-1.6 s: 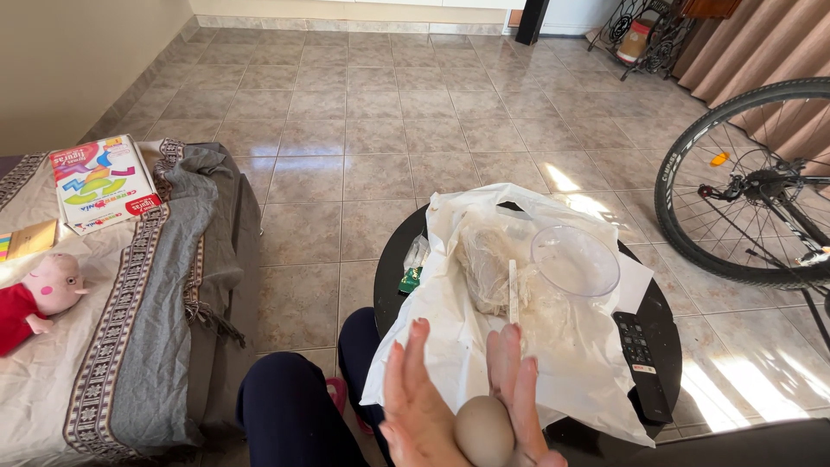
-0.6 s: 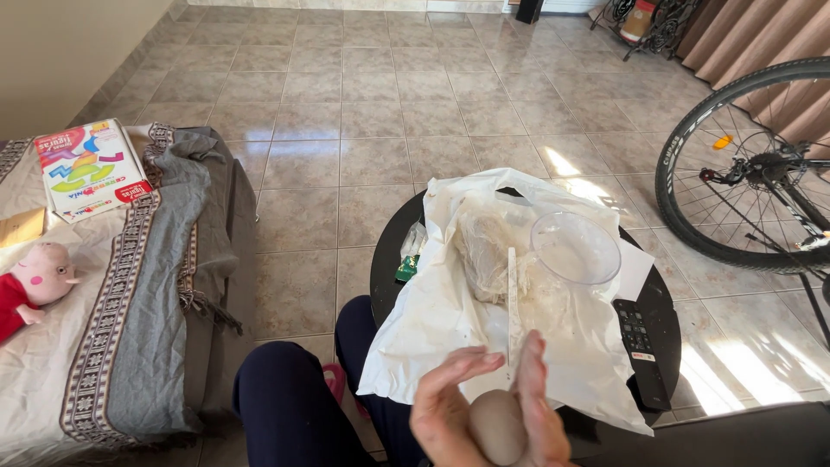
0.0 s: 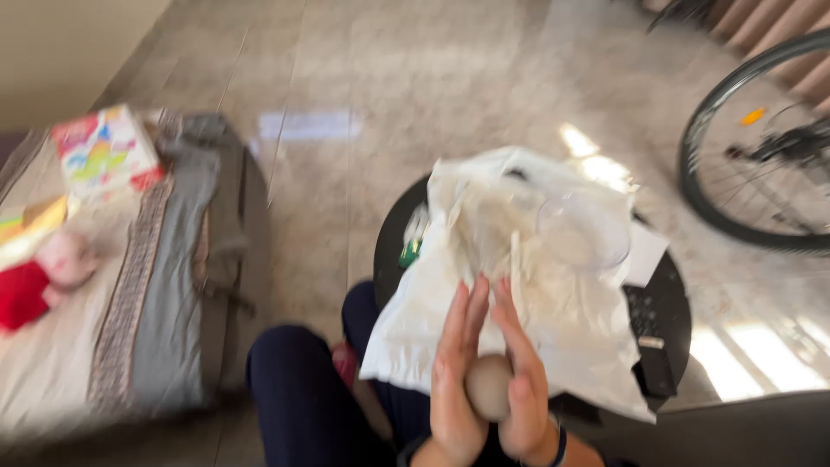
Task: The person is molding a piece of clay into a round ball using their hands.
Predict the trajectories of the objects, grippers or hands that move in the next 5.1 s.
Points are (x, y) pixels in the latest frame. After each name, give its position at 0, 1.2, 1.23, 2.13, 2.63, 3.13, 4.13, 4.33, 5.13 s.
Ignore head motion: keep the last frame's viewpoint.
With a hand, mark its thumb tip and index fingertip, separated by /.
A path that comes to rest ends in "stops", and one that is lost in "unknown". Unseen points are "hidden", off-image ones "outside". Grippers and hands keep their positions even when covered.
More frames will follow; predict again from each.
gray-beige clay ball: (490, 387) (721, 288) (713, 292) (615, 347) (633, 381) (635, 438) outside outside outside
left hand: (447, 348)/(469, 282) (670, 233)/(673, 139) (669, 238)/(674, 147) unknown
right hand: (540, 376)/(508, 295) (810, 358)/(751, 227) (805, 364)/(751, 237) (574, 320)/(635, 262) (757, 408)/(674, 275) outside/(633, 325) outside outside outside/(647, 399)

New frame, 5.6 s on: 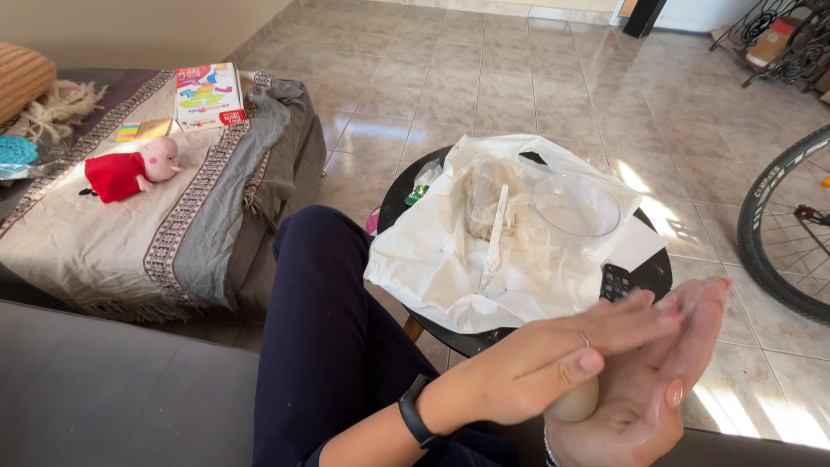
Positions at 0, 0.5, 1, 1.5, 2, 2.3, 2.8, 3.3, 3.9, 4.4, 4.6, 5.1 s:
gray-beige clay ball: (572, 396) (541, 368) (553, 381) (530, 358) (528, 358) (580, 371) (525, 329) (526, 317) (481, 342) (485, 339) (507, 377) (491, 331)
left hand: (590, 358)/(644, 325) (537, 328)/(621, 286) (559, 334)/(625, 330) (461, 297)/(521, 254) (495, 296)/(548, 240) (575, 321)/(603, 266) (449, 387)/(486, 296) (458, 259)/(505, 246) (409, 250)/(474, 214) (411, 290)/(435, 213) (468, 380)/(534, 319) (425, 357)/(477, 271)
right hand: (680, 381)/(707, 287) (613, 396)/(665, 335) (690, 411)/(745, 335) (606, 411)/(594, 313) (603, 421)/(620, 304) (693, 389)/(717, 305) (541, 294)/(522, 286) (609, 261)/(596, 218) (488, 352)/(474, 312) (609, 300)/(559, 230) (669, 332)/(598, 218) (556, 295)/(503, 261)

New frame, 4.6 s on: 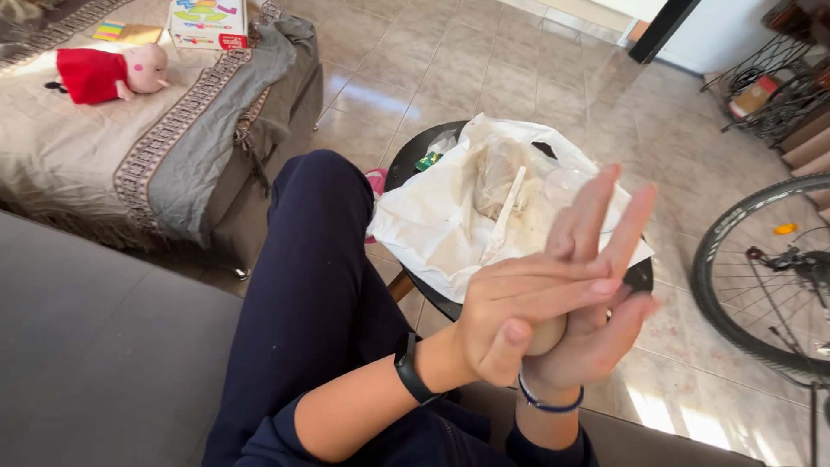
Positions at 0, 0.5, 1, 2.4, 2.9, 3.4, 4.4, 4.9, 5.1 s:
gray-beige clay ball: (542, 330) (521, 287) (548, 266) (517, 274) (502, 273) (489, 275) (495, 282) (490, 270) (502, 277)
left hand: (522, 322)/(590, 274) (479, 294)/(531, 221) (466, 206)/(502, 181) (488, 213)/(531, 202) (482, 201)/(523, 198) (466, 203)/(502, 200) (446, 203)/(500, 206) (445, 188)/(508, 162) (467, 198)/(523, 171)
right hand: (704, 308)/(655, 191) (578, 265)/(529, 225) (639, 241)/(577, 210) (653, 295)/(632, 232) (600, 348)/(522, 263) (544, 384)/(492, 322) (553, 385)/(484, 312) (591, 355)/(538, 263) (508, 328)/(507, 239)

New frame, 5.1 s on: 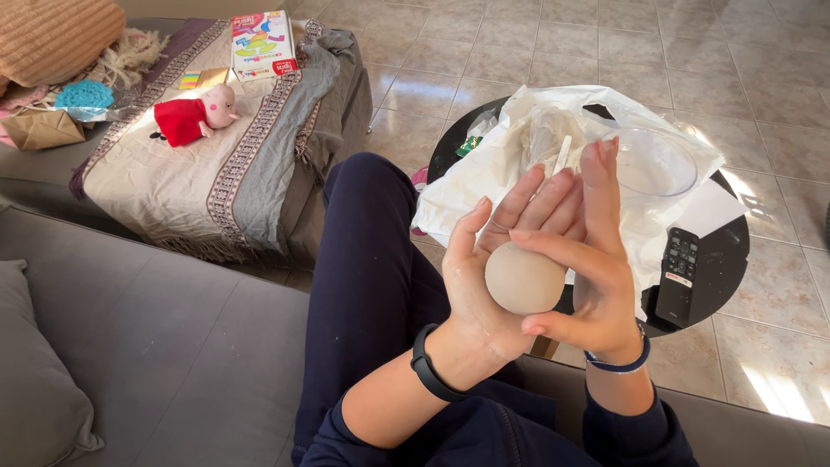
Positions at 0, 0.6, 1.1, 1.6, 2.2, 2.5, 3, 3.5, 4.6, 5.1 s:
gray-beige clay ball: (525, 276) (506, 278) (561, 294) (587, 279) (560, 272) (596, 302) (587, 290) (574, 286) (568, 285) (582, 293)
left hand: (481, 200)/(539, 164) (448, 207)/(499, 162) (480, 213)/(534, 161) (524, 232)/(585, 209) (525, 215)/(572, 199) (525, 224)/(583, 182) (543, 235)/(604, 215) (542, 232)/(576, 229) (531, 230)/(574, 203) (528, 232)/(588, 202)
right hand: (533, 329)/(526, 237) (545, 383)/(508, 329) (607, 323)/(565, 265) (601, 252)/(582, 248) (632, 290)/(607, 241) (593, 285)/(579, 270) (602, 269)/(574, 264) (626, 290)/(584, 264) (543, 265)/(533, 253) (554, 261)/(554, 280)

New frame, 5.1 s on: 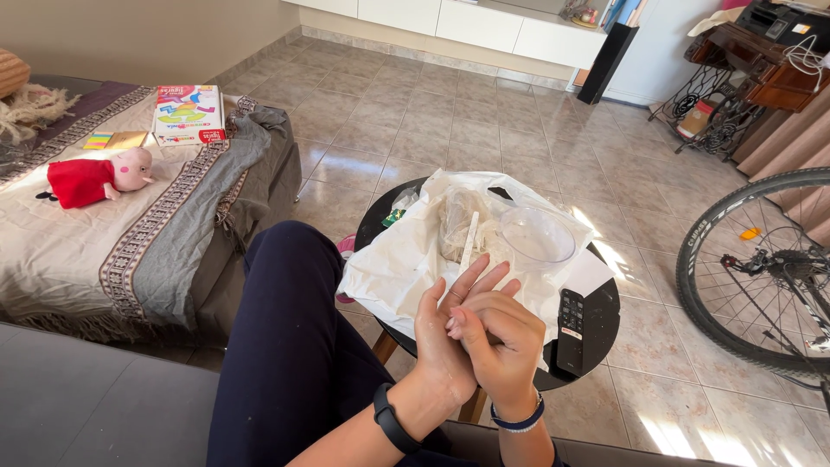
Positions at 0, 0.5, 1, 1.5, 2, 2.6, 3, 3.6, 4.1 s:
gray-beige clay ball: (485, 337) (477, 330) (462, 317) (499, 357) (485, 334) (465, 331) (478, 333) (514, 338) (482, 332)
left hand: (438, 283)/(487, 256) (444, 285)/(478, 283) (424, 273)/(460, 261) (446, 267)/(504, 243) (449, 282)/(500, 269) (441, 279)/(471, 283) (434, 270)/(484, 242) (454, 275)/(504, 262) (456, 283)/(499, 270)
right hand: (459, 307)/(460, 326) (491, 313)/(468, 294) (467, 323)/(455, 286) (503, 334)/(487, 345) (490, 306)/(468, 308) (514, 330)/(482, 323) (467, 332)/(462, 306) (550, 307)/(518, 336) (543, 335)/(507, 310)

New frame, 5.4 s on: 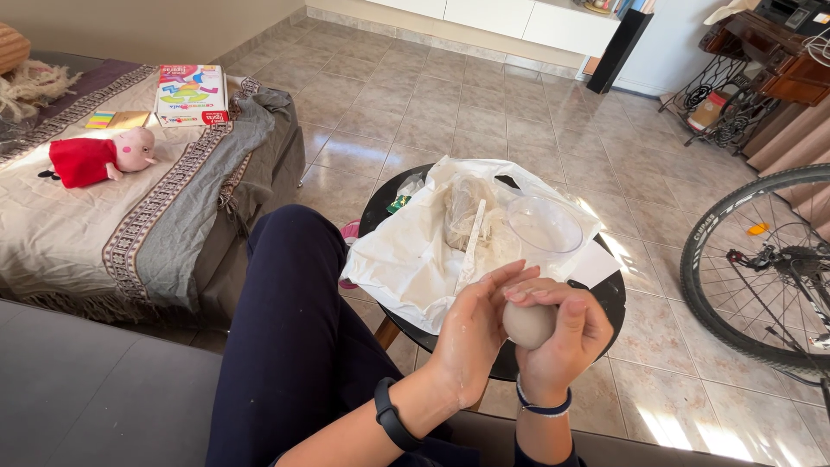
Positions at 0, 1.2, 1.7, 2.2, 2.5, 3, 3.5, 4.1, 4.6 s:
gray-beige clay ball: (529, 320) (556, 344) (531, 337) (509, 343) (499, 340) (501, 337) (534, 355) (502, 339) (518, 353)
left hand: (487, 276)/(527, 263) (488, 274)/(562, 278) (484, 273)/(551, 282) (477, 287)/(518, 294) (474, 286)/(512, 292) (480, 276)/(521, 264) (478, 271)/(541, 268) (481, 278)/(532, 269) (463, 274)/(500, 238)
right hand: (579, 296)/(541, 297) (559, 330)/(547, 319) (531, 321)/(518, 313) (524, 322)/(514, 306) (527, 344)/(516, 328) (490, 350)/(485, 313) (551, 335)/(526, 341) (542, 314)/(542, 283) (515, 339)/(509, 315)

